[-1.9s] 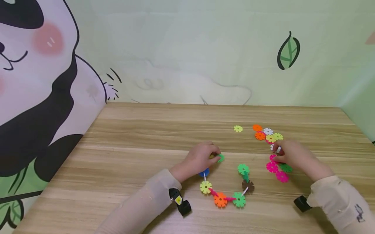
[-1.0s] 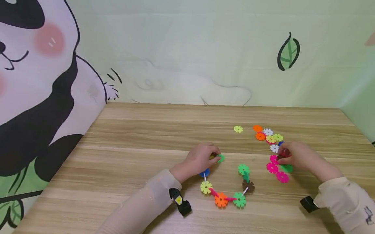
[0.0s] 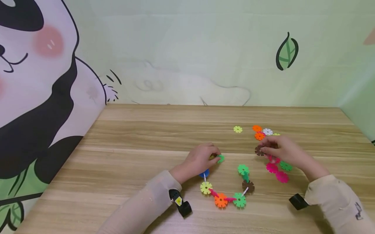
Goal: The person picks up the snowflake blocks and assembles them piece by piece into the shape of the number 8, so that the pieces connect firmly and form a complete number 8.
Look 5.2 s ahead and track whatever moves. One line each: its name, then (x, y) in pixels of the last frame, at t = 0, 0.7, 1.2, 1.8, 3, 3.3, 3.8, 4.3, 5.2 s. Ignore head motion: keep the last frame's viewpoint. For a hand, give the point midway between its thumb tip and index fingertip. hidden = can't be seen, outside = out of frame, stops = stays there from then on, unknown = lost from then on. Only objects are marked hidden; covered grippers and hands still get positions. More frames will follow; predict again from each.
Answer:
brown snowflake block: (260, 150) (232, 158) (226, 157) (226, 156) (225, 156) (225, 156) (224, 156) (223, 155) (221, 153)
pink snowflake block: (274, 159) (274, 159) (274, 159) (274, 159) (274, 159) (274, 159) (274, 159) (273, 157) (231, 153)
right hand: (252, 148) (226, 151) (223, 151) (223, 151) (231, 144) (249, 142) (264, 155) (263, 152) (228, 151)

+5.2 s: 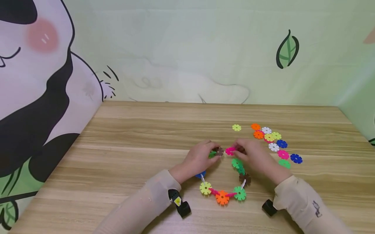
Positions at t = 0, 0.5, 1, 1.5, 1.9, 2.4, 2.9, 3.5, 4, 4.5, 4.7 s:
multicolored snowflake block assembly: (223, 178) (224, 178) (221, 176) (222, 176) (222, 177) (222, 175) (222, 175) (222, 175) (223, 175) (224, 168) (224, 165)
pink snowflake block: (230, 151) (228, 153) (224, 153) (222, 154) (222, 154) (221, 154) (220, 155) (221, 154) (221, 153) (220, 148) (220, 145)
right hand: (227, 150) (223, 152) (220, 152) (224, 154) (226, 158) (223, 154) (222, 153) (222, 154) (220, 152) (221, 146) (220, 145)

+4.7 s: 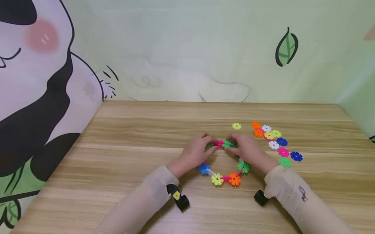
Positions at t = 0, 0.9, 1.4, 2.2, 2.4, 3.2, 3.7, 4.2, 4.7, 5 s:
multicolored snowflake block assembly: (224, 163) (220, 151) stops
pink snowflake block: (220, 144) (217, 134) stops
orange snowflake block: (258, 133) (258, 133) (258, 133) (257, 134) (258, 132) (250, 149) (241, 164) (238, 165) stops
left hand: (214, 143) (216, 144) (227, 159) stops
right hand: (220, 144) (219, 134) (226, 129) (250, 131) (251, 132) (246, 148) (237, 160) stops

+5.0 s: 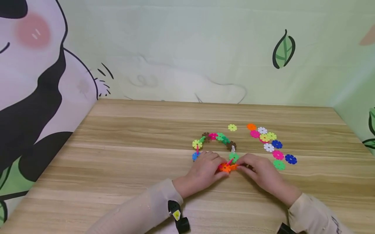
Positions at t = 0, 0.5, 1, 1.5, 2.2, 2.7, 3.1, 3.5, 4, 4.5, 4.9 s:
multicolored snowflake block assembly: (215, 152) (212, 151) (204, 151) (204, 151) stops
brown snowflake block: (206, 136) (201, 136) (190, 138) stops
pink snowflake block: (213, 136) (208, 135) (197, 135) stops
orange snowflake block: (233, 167) (230, 163) (226, 159) (226, 158) (224, 155) (225, 154) (225, 155) (226, 155) (226, 158) (224, 161) (223, 160)
white snowflake block: (268, 147) (268, 147) (268, 147) (268, 147) (268, 146) (267, 148) (239, 154) (233, 157) (232, 158) stops
left hand: (222, 164) (220, 162) (216, 158) (222, 153) (217, 153) (221, 152) (221, 152) (221, 153) (220, 156) (220, 157) (223, 155)
right hand: (231, 163) (226, 160) (229, 152) (249, 143) (258, 144) (258, 143) (234, 148) (228, 151) (226, 151) (225, 153) (228, 149)

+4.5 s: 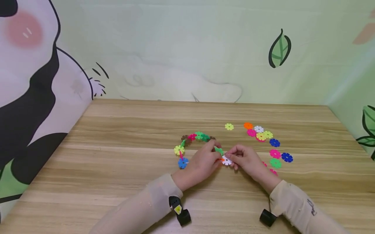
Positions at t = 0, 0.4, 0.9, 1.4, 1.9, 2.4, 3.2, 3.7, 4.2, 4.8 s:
multicolored snowflake block assembly: (199, 152) (199, 152) (198, 152) (198, 152) (198, 152) (198, 151) (199, 152) (197, 153) (195, 159) (200, 172)
brown snowflake block: (185, 139) (185, 139) (184, 139) (184, 139) (184, 138) (184, 138) (186, 138) (182, 140) (176, 150) hidden
pink snowflake block: (192, 137) (192, 136) (191, 137) (190, 136) (191, 136) (192, 136) (193, 136) (188, 137) (182, 146) hidden
pink snowflake block: (261, 166) (261, 166) (261, 166) (261, 166) (248, 159) (234, 162) (232, 162) (229, 158) (229, 154) (227, 152)
left hand: (217, 157) (220, 155) (222, 156) (222, 155) (222, 156) (222, 155) (223, 157) (222, 155) (218, 153) (219, 149)
right hand: (222, 152) (226, 148) (244, 149) (252, 163) (242, 157) (229, 160) (225, 159) (224, 155) (224, 150) (221, 148)

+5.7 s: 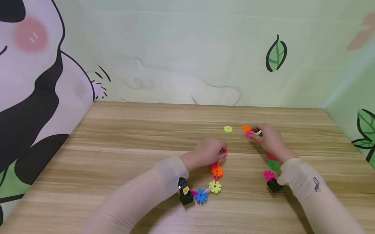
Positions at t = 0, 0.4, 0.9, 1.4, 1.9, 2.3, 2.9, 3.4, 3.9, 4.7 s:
pink snowflake block: (250, 135) (249, 135) (245, 139) (233, 153) (230, 155) (228, 155) (229, 155) (225, 154) stops
yellow snowflake block: (259, 139) (259, 139) (259, 139) (259, 139) (259, 139) (259, 139) (257, 139) (257, 139) (259, 139) (236, 153)
right hand: (243, 133) (241, 134) (238, 135) (227, 146) (224, 148) (223, 148) (237, 140) (248, 138) (252, 136) (233, 151)

